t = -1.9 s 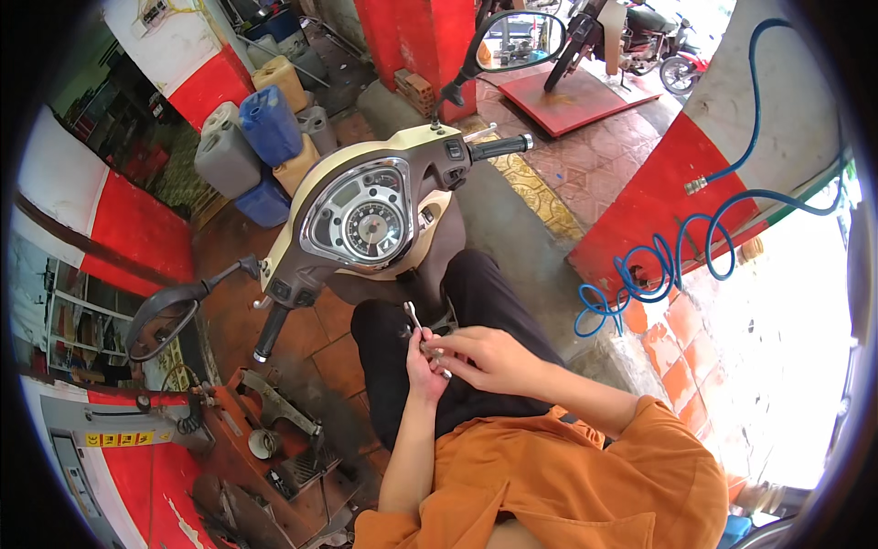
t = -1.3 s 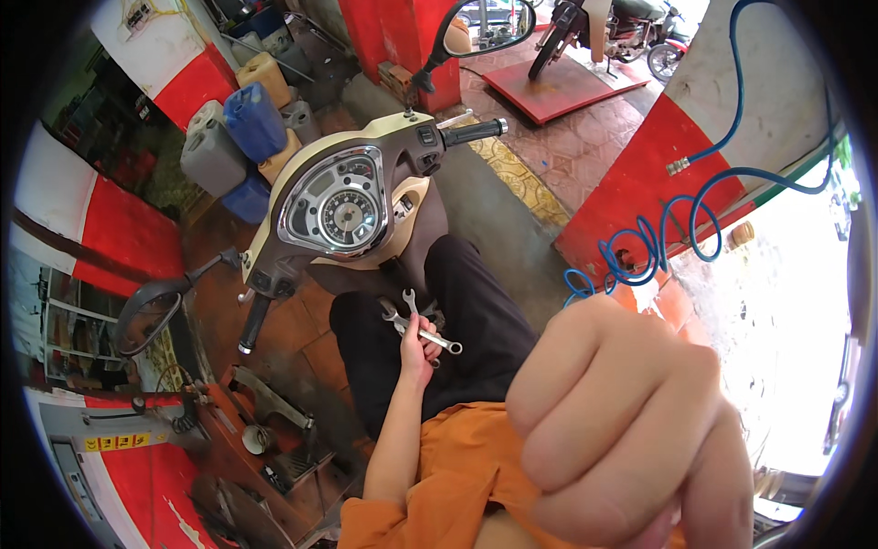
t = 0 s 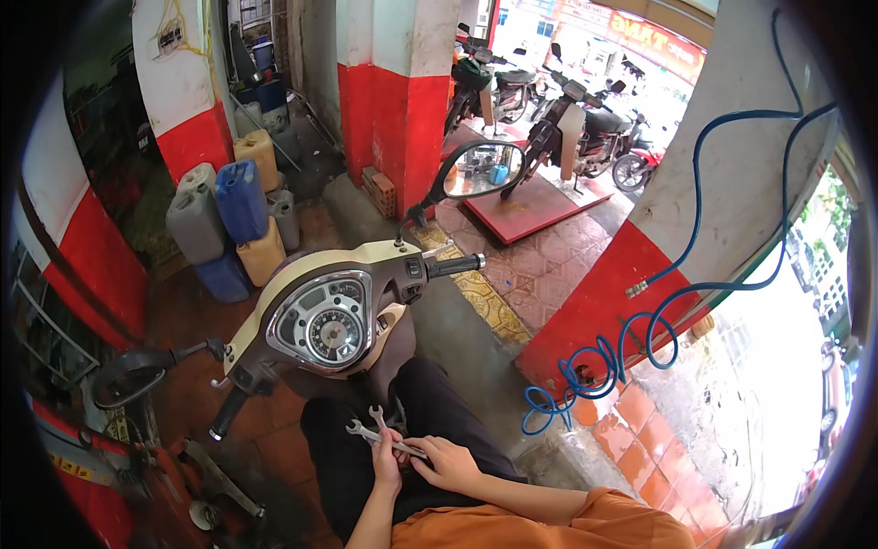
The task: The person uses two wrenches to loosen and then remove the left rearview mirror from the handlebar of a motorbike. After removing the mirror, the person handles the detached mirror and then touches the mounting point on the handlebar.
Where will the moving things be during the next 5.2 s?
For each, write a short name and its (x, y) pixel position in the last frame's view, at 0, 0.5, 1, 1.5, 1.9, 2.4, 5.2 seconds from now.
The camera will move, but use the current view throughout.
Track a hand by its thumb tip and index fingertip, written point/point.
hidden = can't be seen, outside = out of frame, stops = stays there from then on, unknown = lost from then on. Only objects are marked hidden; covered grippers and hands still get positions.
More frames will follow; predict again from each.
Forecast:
larger silver combination wrench: (387, 441) (377, 447) (377, 448) (378, 445) (373, 448) (372, 459) (411, 460)
smaller silver combination wrench: (383, 427) (375, 432) (378, 434) (378, 432) (372, 434) (366, 446) (415, 446)
left hand: (383, 428)/(398, 442) (374, 429)/(389, 447) (362, 430)/(392, 449) (359, 428)/(391, 444) (351, 433)/(388, 446) (347, 446)/(384, 461) (401, 439)/(426, 462)
right hand: (416, 461)/(411, 444) (410, 467)/(412, 458) (409, 470)/(418, 465) (407, 471)/(416, 463) (405, 472)/(412, 463) (407, 471)/(413, 465) (425, 475)/(431, 470)

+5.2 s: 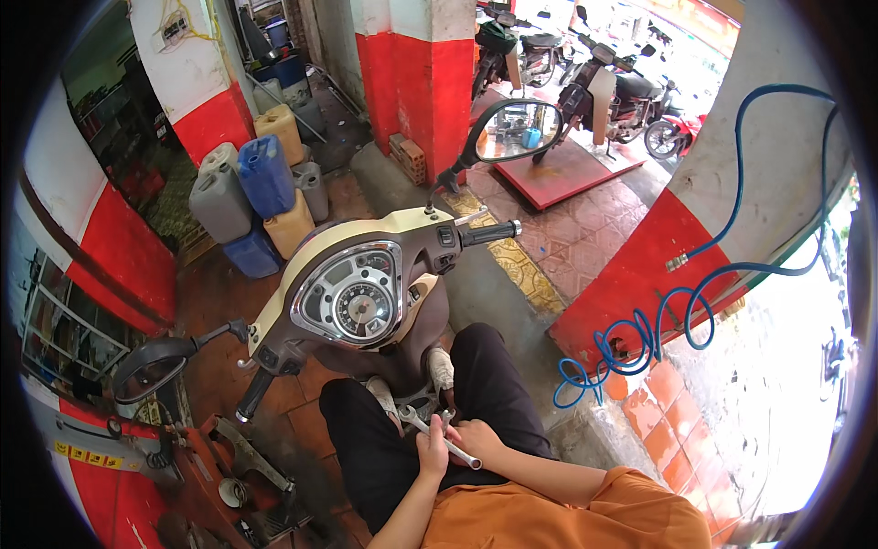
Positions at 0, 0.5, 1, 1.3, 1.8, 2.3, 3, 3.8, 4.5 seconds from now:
larger silver combination wrench: (440, 438) (441, 439) (441, 438) (442, 438) (442, 438) (440, 441) (410, 448) (404, 453) (401, 440)
smaller silver combination wrench: (446, 421) (447, 421) (446, 420) (448, 420) (448, 420) (450, 421) (468, 392) (450, 397) (430, 406)
left hand: (432, 415)/(456, 439) (432, 416)/(453, 436) (432, 414)/(456, 438) (434, 415)/(457, 438) (434, 415)/(457, 437) (430, 422)/(454, 439) (382, 437)/(425, 408) (386, 438)/(405, 431) (399, 436)/(398, 416)
right hand: (454, 451)/(460, 446) (454, 450)/(460, 446) (453, 449)/(459, 445) (453, 450)/(460, 446) (455, 450)/(461, 447) (450, 452)/(454, 445) (462, 412)/(456, 408) (469, 407)/(455, 415) (451, 430)/(442, 435)

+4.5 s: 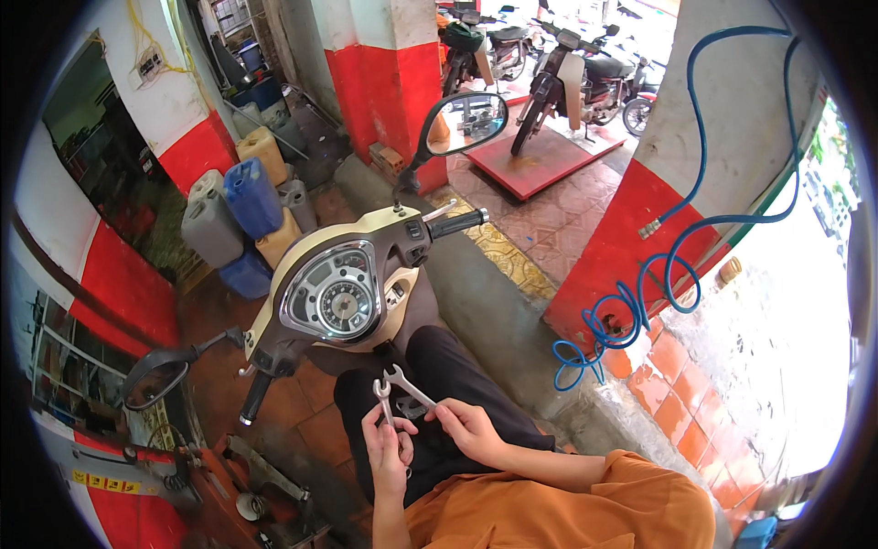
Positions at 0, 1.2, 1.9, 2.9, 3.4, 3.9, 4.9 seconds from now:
larger silver combination wrench: (391, 427) (399, 418) (424, 407) (416, 392) (485, 332) (517, 243) (480, 255)
smaller silver combination wrench: (416, 393) (445, 401) (393, 451) (394, 439) (255, 377) (225, 387) hidden
left hand: (387, 423)/(386, 404) (402, 433)/(403, 414) (413, 428)/(419, 397) (378, 418)/(394, 380) (252, 352)/(281, 352) (237, 383)/(236, 400) (245, 344)/(255, 353)
right hand: (437, 414)/(430, 420) (464, 401)/(461, 424) (429, 442)/(429, 458) (424, 435)/(421, 430) (498, 338)/(480, 362) (524, 264)/(511, 277) (488, 271)/(477, 275)

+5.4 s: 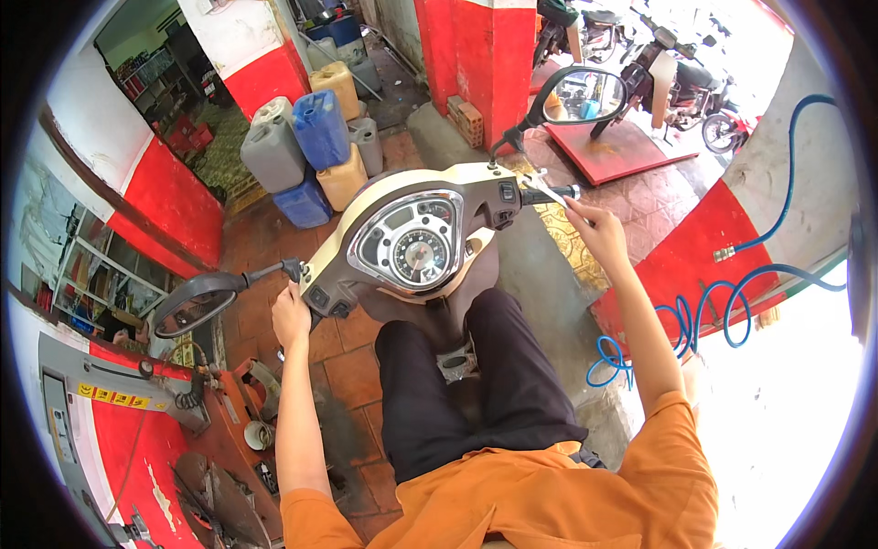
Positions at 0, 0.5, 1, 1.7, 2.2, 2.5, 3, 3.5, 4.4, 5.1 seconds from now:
larger silver combination wrench: (556, 196) (519, 174) (531, 166) (466, 369) (395, 431) (431, 426) (362, 377) (282, 319) (286, 288) (283, 288)
smaller silver combination wrench: hidden hidden hidden (292, 390) (392, 397) (434, 386) (519, 273) (521, 179) stops
left hand: (292, 280)/(298, 289) (289, 281)/(296, 291) (290, 279)/(297, 290) (320, 386)/(319, 371) (369, 410)/(422, 415) (404, 398)/(465, 407) (342, 341)/(380, 364) (274, 299)/(271, 322) (287, 278)/(293, 284) (289, 277)/(293, 286)
right hand: (570, 212)/(569, 198) (537, 187)/(533, 173) (553, 181)/(550, 166) (481, 387)/(474, 371) (454, 414)/(443, 413) (461, 429)/(451, 412) (538, 288)/(522, 299) (534, 188)/(537, 187) (534, 181)/(537, 177) (526, 180)/(534, 177)

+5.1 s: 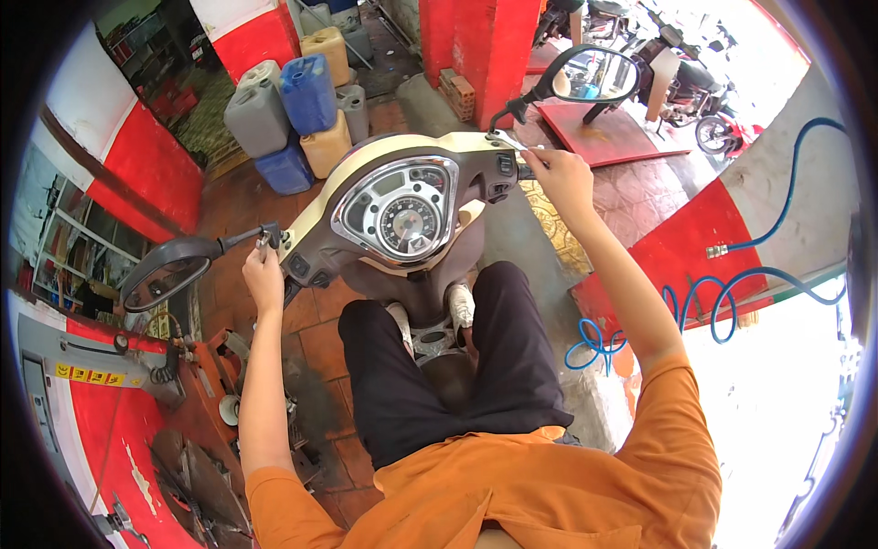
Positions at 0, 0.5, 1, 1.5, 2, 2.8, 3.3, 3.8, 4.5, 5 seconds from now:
larger silver combination wrench: (262, 254) (260, 254) (261, 256) (263, 253) (262, 255) (400, 426) (285, 358) (261, 262) (269, 268) (266, 267)
smaller silver combination wrench: (519, 147) (520, 142) (515, 139) (513, 149) (506, 152) (433, 388) (267, 361) hidden hidden hidden
black rearview mirror on a stalk: (594, 75) (594, 75) (594, 75) (589, 94) (559, 100) (564, 103) (564, 103) (558, 102) (424, 27) (518, 37)
left hand: (269, 243)/(273, 252) (266, 245)/(268, 252) (265, 248)/(270, 250) (267, 246)/(271, 252) (268, 245)/(272, 251) (406, 416)/(416, 403) (252, 331)/(289, 344) (265, 253)/(265, 267) (275, 257)/(278, 275) (273, 257)/(276, 269)
right hand: (527, 154)/(534, 152) (530, 151)/(532, 142) (527, 145)/(527, 140) (518, 160)/(523, 161) (511, 169)/(516, 154) (458, 405)/(445, 384) (479, 295)/(475, 261) (488, 142)/(484, 128) (486, 113)/(499, 114) (492, 109)/(509, 100)

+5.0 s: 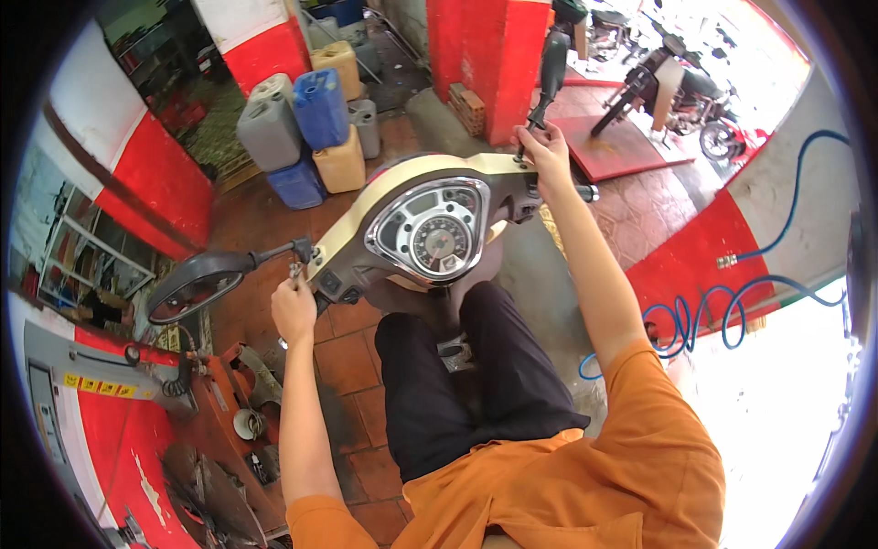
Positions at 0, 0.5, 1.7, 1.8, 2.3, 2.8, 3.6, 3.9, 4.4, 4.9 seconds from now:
black rearview mirror on a stalk: (554, 63) (618, 126) (523, 51) (550, 58) (440, 65) (593, 131) (552, 114) (498, 59) (623, 111) (449, 80)
right hand: (521, 130)/(535, 120) (544, 136)/(541, 123) (514, 94)/(510, 90) (536, 98)/(521, 94) (500, 114)/(499, 93) (548, 134)/(544, 127) (533, 130)/(536, 125) (494, 93)/(493, 95) (561, 121)/(552, 124) (478, 119)/(470, 122)

